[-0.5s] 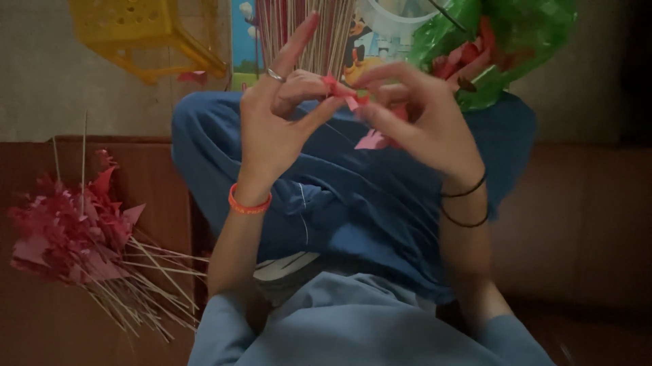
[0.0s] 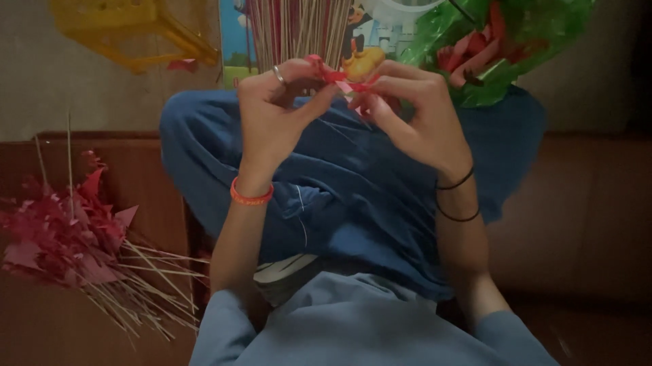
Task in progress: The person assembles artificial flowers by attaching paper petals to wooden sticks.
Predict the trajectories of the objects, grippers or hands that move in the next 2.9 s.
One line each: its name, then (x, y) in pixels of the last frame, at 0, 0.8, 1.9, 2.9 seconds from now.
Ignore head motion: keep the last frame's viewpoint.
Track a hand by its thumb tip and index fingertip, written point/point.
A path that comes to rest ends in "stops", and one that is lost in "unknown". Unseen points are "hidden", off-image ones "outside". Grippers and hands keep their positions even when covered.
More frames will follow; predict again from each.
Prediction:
wooden stick with red and pink paper petals: (340, 83) (384, 54) (428, 50) (417, 62)
left hand: (333, 91)/(331, 69) (374, 86)/(374, 64) (389, 90)/(393, 62) (392, 106)/(401, 84)
right hand: (370, 101)/(360, 100) (390, 60)/(392, 53) (442, 41)/(430, 36) (431, 44)/(429, 40)

